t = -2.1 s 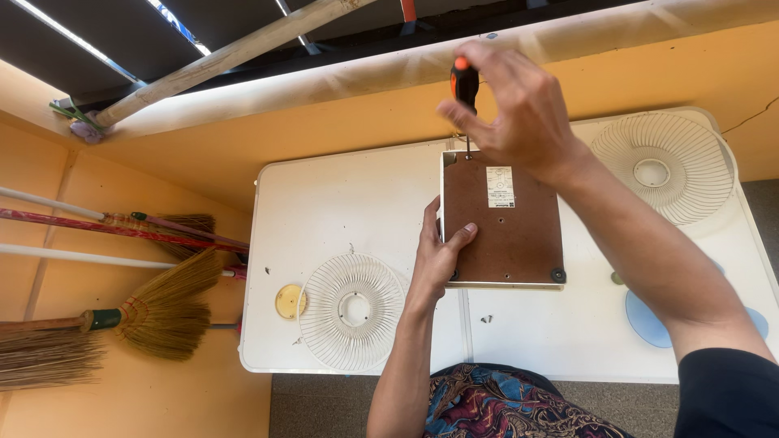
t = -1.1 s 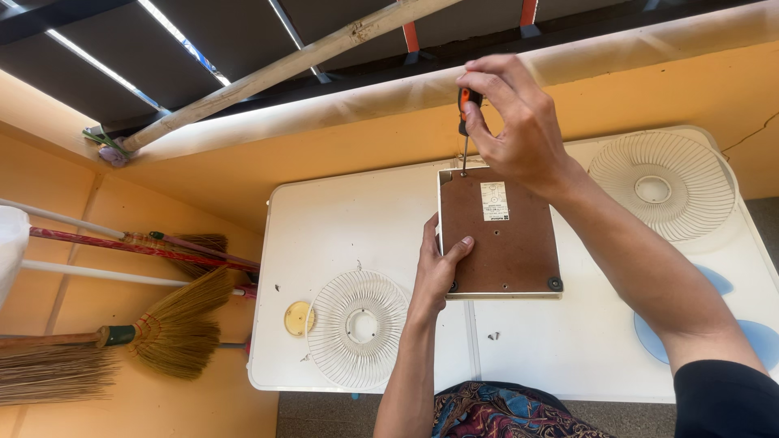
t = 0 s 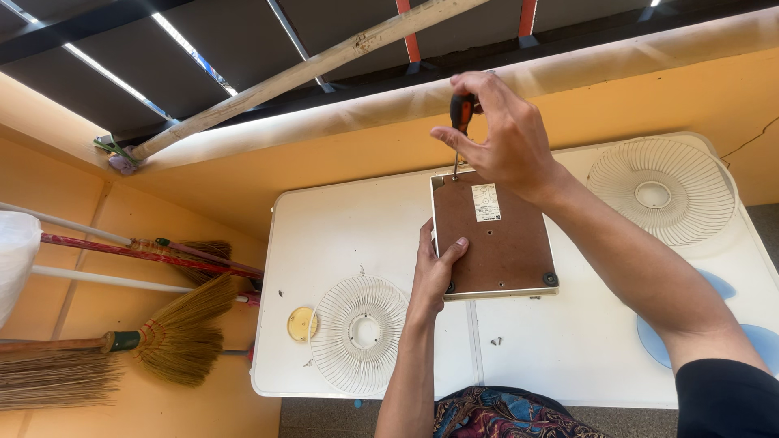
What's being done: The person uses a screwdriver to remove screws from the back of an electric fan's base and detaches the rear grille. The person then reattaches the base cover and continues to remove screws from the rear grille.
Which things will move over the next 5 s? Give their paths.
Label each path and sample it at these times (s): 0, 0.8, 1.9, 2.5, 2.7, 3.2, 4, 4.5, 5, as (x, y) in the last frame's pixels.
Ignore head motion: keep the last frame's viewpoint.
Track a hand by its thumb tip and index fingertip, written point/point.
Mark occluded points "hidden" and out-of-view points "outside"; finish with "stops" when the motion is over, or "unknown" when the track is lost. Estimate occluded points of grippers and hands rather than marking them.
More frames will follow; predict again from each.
black and orange screwdriver: (460, 124) (460, 126) (502, 156) (560, 286) (553, 293) (582, 198) (490, 172) (427, 155) hidden
brown fan base cover: (492, 232) (497, 234) (485, 233) (472, 232) (473, 233) (477, 235) (479, 238) (485, 224) (592, 205)
cream fan body with base and motor: (489, 237) (495, 239) (484, 238) (472, 235) (473, 236) (476, 239) (476, 246) (425, 237) (432, 227)
left hand: (465, 242)/(439, 217) (470, 244)/(442, 218) (459, 244)/(433, 220) (446, 246)/(423, 223) (448, 247)/(424, 224) (428, 239)/(425, 227) (412, 241)/(427, 227) (424, 249)/(420, 232) (395, 248)/(397, 236)
right hand: (444, 121)/(459, 88) (442, 121)/(455, 104) (494, 155)/(491, 150) (558, 292)/(558, 283) (551, 298)/(551, 289) (561, 181)/(560, 181) (415, 212)/(419, 202) (412, 178)/(418, 168) (587, 126)/(594, 127)

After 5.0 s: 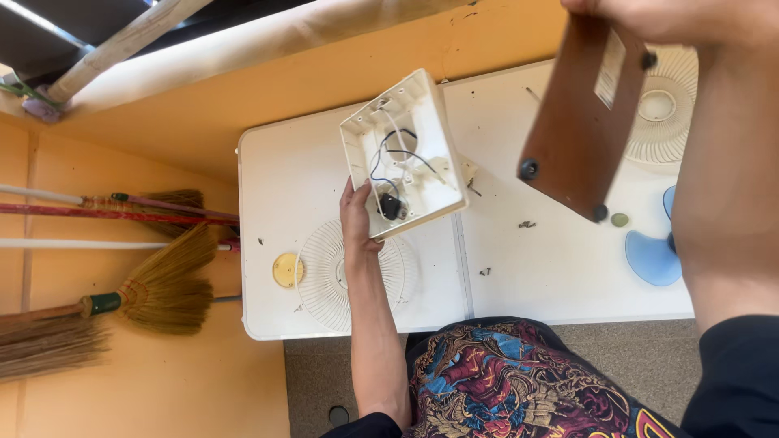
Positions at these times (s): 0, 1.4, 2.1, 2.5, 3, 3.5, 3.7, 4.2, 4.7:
black and orange screwdriver: hidden hidden (534, 168) (526, 270) (534, 268) (526, 263) (500, 257) (425, 264) (447, 260)
brown fan base cover: (584, 116) (498, 168) (482, 156) stops
cream fan body with base and motor: (405, 156) (392, 133) (391, 126) stops
white fan grille with clips: (354, 273) (354, 273) (354, 273) (354, 273) (354, 273) (354, 267) (353, 268) (355, 278) (375, 261)
left hand: (367, 184)/(368, 169) (347, 160)/(345, 154) (310, 196)/(310, 187) (379, 285)/(383, 274) (377, 305)/(369, 298) (334, 312)/(321, 298) (334, 317)/(320, 301) (322, 322)/(315, 303) (294, 273)/(260, 273)
right hand: (585, 11)/(592, 13) (503, 122)/(515, 127) (529, 179)/(532, 161) (513, 271)/(520, 267) (524, 265)/(532, 267) (517, 270)/(529, 260) (484, 264)/(493, 261) (406, 271)/(405, 264) (428, 263)/(425, 257)

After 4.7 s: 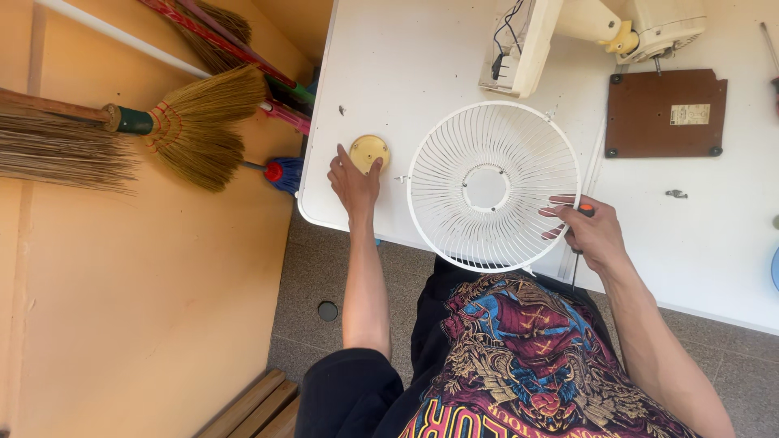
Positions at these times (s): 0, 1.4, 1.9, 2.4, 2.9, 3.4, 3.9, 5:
black and orange screwdriver: (584, 215) (582, 211) (581, 211) (580, 210) (584, 214) (722, 185) (581, 207) (557, 226)
white fan grille with clips: (489, 186) (473, 195) (473, 197) (472, 199) (474, 202) (478, 207) (486, 213) (495, 218)
round yellow grille cap: (369, 155) (468, 197) (468, 199) (468, 200) (469, 203) (473, 208) (480, 214) (489, 218)
left hand: (379, 165)/(340, 150) (428, 187)/(465, 175) (429, 189)/(466, 177) (429, 191)/(466, 181) (430, 194)/(468, 184) (430, 196)/(469, 187) (436, 196)/(472, 188) (442, 196)/(475, 188)
right hand: (560, 210)/(553, 203) (551, 206)/(542, 198) (551, 207)/(540, 200) (549, 208)/(541, 201) (550, 211)/(546, 204) (709, 183)/(731, 160) (600, 226)/(632, 203) (574, 255)/(571, 233)

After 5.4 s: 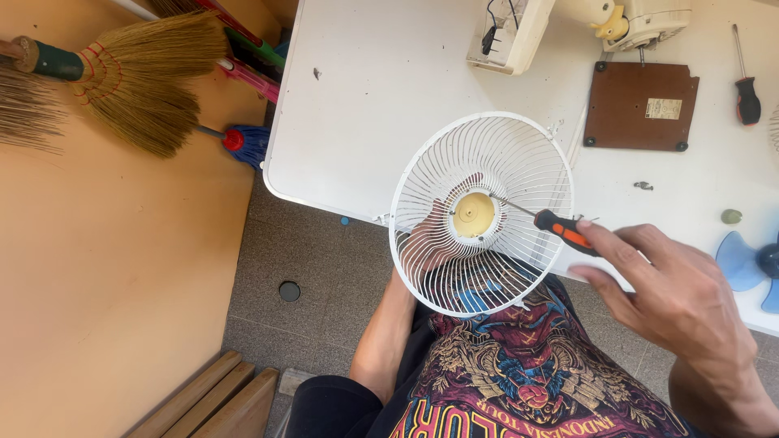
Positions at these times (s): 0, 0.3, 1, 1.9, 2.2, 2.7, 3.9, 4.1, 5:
black and orange screwdriver: (554, 224) (558, 221) (555, 229) (550, 229) (587, 253) (568, 288) (568, 295) (568, 296) (584, 292)
white fan grille with clips: (480, 214) (475, 216) (481, 218) (482, 218) (480, 220) (481, 225) (479, 231) (478, 239) (490, 259)
round yellow grille cap: (472, 214) (469, 215) (474, 218) (477, 217) (474, 218) (474, 225) (473, 231) (472, 238) (480, 254)
left hand: (429, 190)/(461, 184) (432, 191)/(463, 185) (435, 191)/(466, 187) (435, 194)/(464, 188) (438, 196)/(467, 190) (437, 199)/(463, 192) (429, 211)/(453, 204) (431, 213)/(454, 206) (432, 221)/(455, 214)
right hand: (589, 266)/(592, 228) (580, 254)/(605, 215) (579, 267)/(595, 244) (567, 266)/(594, 235) (615, 280)/(633, 243) (598, 321)/(611, 288) (605, 326)/(615, 303) (610, 328)/(620, 302) (643, 310)/(660, 294)

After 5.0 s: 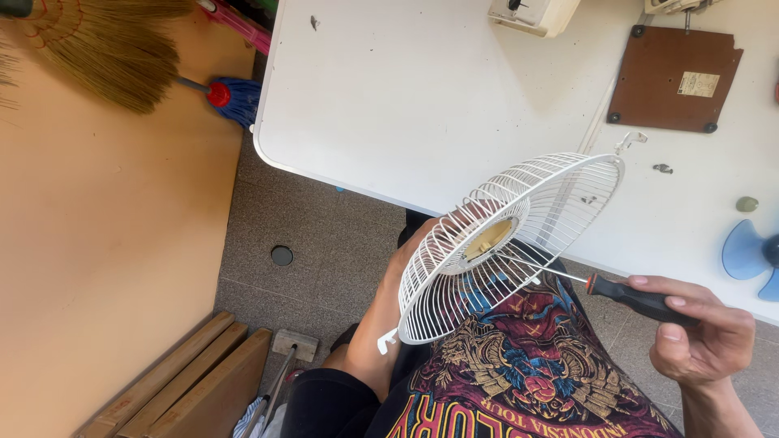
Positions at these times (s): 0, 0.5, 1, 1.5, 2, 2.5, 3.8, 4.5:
black and orange screwdriver: (602, 287) (602, 285) (598, 285) (566, 278) (573, 270) (565, 282) (574, 283) (571, 275)
white fan grille with clips: (500, 243) (501, 245) (499, 239) (480, 219) (480, 224) (478, 223) (492, 229) (482, 220)
round yellow grille cap: (489, 237) (489, 239) (487, 233) (472, 215) (471, 221) (471, 221) (487, 223) (475, 216)
left hand: (441, 200)/(466, 193) (442, 201)/(466, 194) (440, 216)/(463, 209) (421, 228)/(441, 220) (423, 228)/(444, 218) (429, 240)/(448, 215) (453, 253)/(473, 221) (437, 233)/(455, 215)
right hand: (667, 311)/(688, 295) (668, 310)/(689, 293) (651, 316)/(668, 291) (613, 320)/(621, 293) (623, 307)/(629, 265) (607, 301)/(617, 283) (598, 299)/(603, 289) (580, 304)/(588, 278)

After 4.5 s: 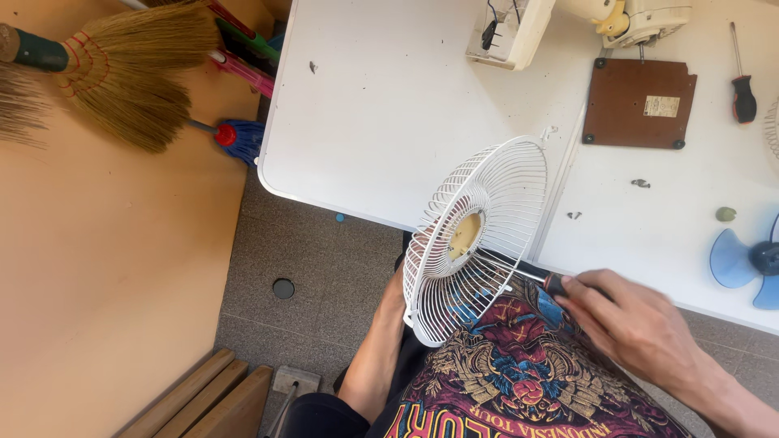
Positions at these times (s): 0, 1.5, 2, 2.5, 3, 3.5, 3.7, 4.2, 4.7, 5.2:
black and orange screwdriver: (554, 283) (530, 276) (531, 275) (534, 277) (549, 279) (552, 259) (554, 273) stops
left hand: (430, 251)/(447, 235) (430, 245)/(443, 237) (431, 247)/(444, 237) (434, 251)/(448, 236) (448, 250)/(459, 231) (454, 254)/(463, 229) (451, 249)/(464, 228) (448, 247)/(461, 228) (449, 246)/(461, 227) (448, 241)/(460, 226)
right hand: (564, 311)/(570, 286) (546, 298)/(540, 272) (546, 294)/(540, 268) (550, 299)/(544, 272) (570, 316)/(568, 287) (582, 292)/(606, 265) (583, 308)/(598, 269) (587, 319)/(617, 283) (581, 310)/(607, 274) (579, 317)/(603, 289)

